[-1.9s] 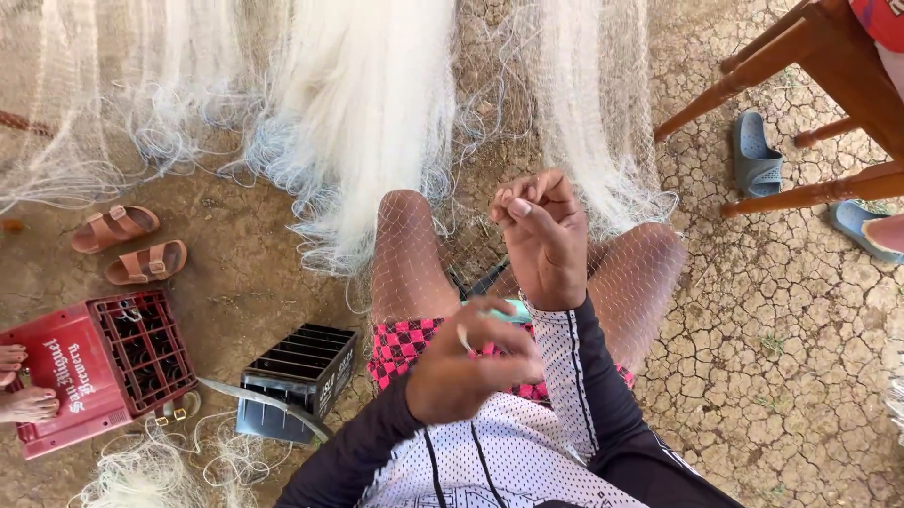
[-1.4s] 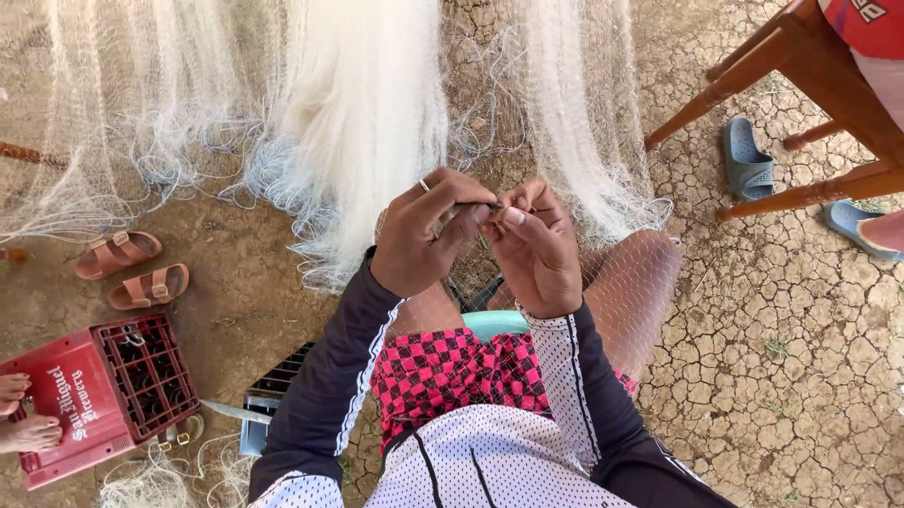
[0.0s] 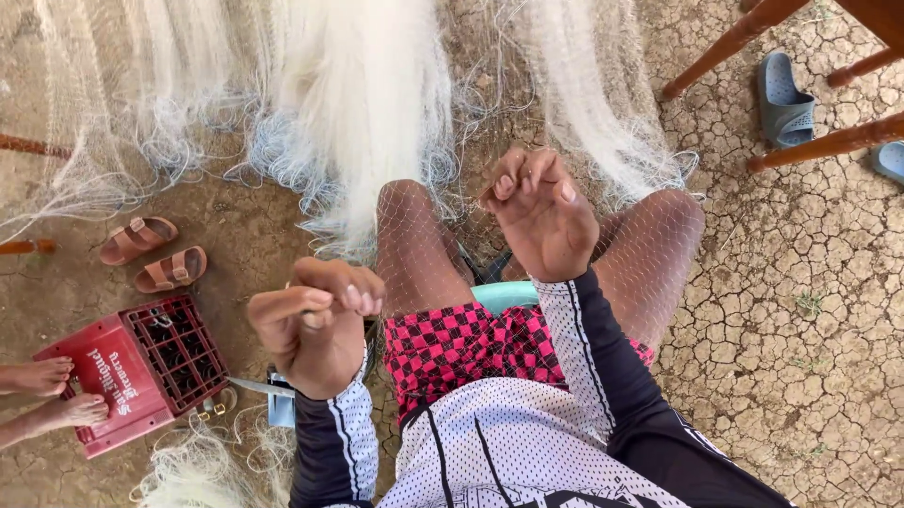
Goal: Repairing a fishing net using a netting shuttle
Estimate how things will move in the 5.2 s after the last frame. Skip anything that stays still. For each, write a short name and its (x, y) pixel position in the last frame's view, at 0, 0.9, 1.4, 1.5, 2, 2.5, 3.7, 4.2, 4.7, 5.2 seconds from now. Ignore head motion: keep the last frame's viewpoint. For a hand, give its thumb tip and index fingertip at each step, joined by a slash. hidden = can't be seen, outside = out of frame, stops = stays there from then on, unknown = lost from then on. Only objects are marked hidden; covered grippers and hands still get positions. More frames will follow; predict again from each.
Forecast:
thin dark netting shuttle: (305, 309) (317, 354) (324, 384) (266, 388) (237, 125) (306, 75) hidden (485, 178) (488, 177) (496, 187)
white fine-mesh fishing net: (590, 120) (557, 130) (553, 134) (552, 134) (539, 138) (546, 139) (573, 141) (571, 136) (577, 129) (575, 124)
left hand: (315, 310)/(320, 303) (221, 217)/(202, 219) (341, 379)/(339, 379) (312, 374)/(289, 371) (238, 145)/(255, 113) (299, 98)/(326, 85) (492, 339)/(497, 344) (477, 182)/(478, 171) (490, 181)/(503, 156) (498, 192)/(516, 155)
right hand: (559, 189)/(539, 187) (584, 204)/(524, 206) (590, 204)/(514, 225) (590, 202)/(517, 223) (565, 207)/(515, 240) (522, 215)/(515, 239) (524, 213)/(518, 211) (545, 198)/(537, 200) (551, 188)/(540, 186) (544, 194)/(538, 186)

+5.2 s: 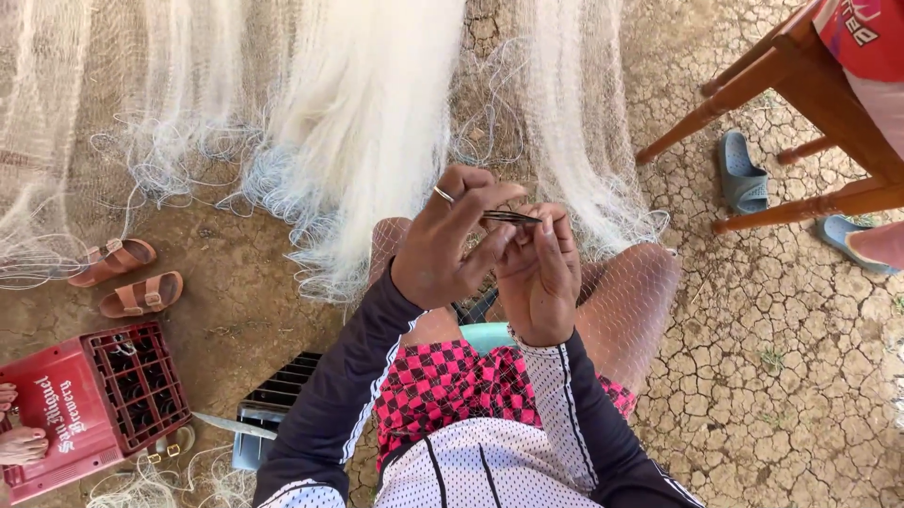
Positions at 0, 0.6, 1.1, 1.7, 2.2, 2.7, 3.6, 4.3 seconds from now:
thin dark netting shuttle: (506, 217) (510, 210) (508, 211) (499, 216) (483, 205) (466, 194) (478, 209) (496, 201)
left hand: (506, 222)/(526, 189) (499, 213)/(519, 195) (499, 214)/(520, 190) (492, 220)/(508, 212) (502, 249)/(508, 251) (472, 205)/(492, 196) (476, 196)/(485, 198) (482, 205)/(499, 193)

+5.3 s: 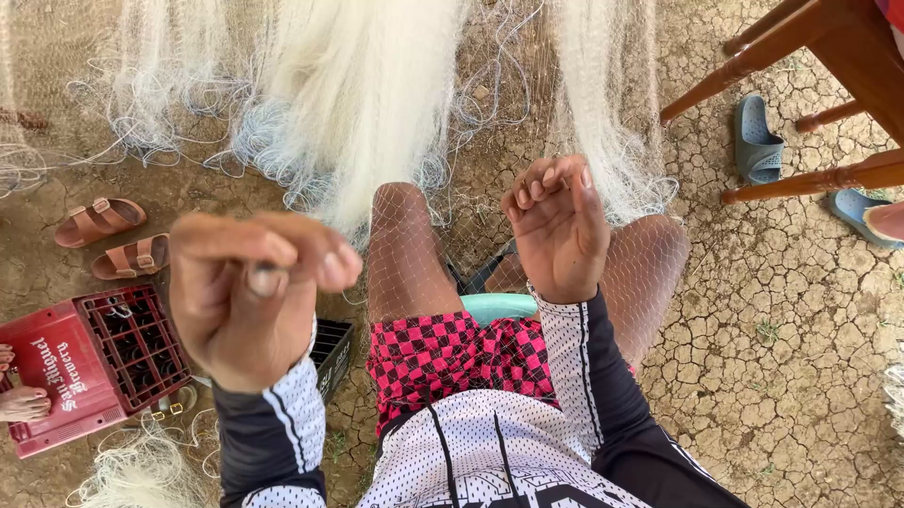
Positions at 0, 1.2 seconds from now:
thin dark netting shuttle: (264, 267) (509, 163)
white fine-mesh fishing net: (605, 135) (593, 118)
left hand: (272, 268)/(280, 263) (512, 167)/(512, 165)
right hand: (574, 184)/(557, 190) (573, 160)/(564, 167)

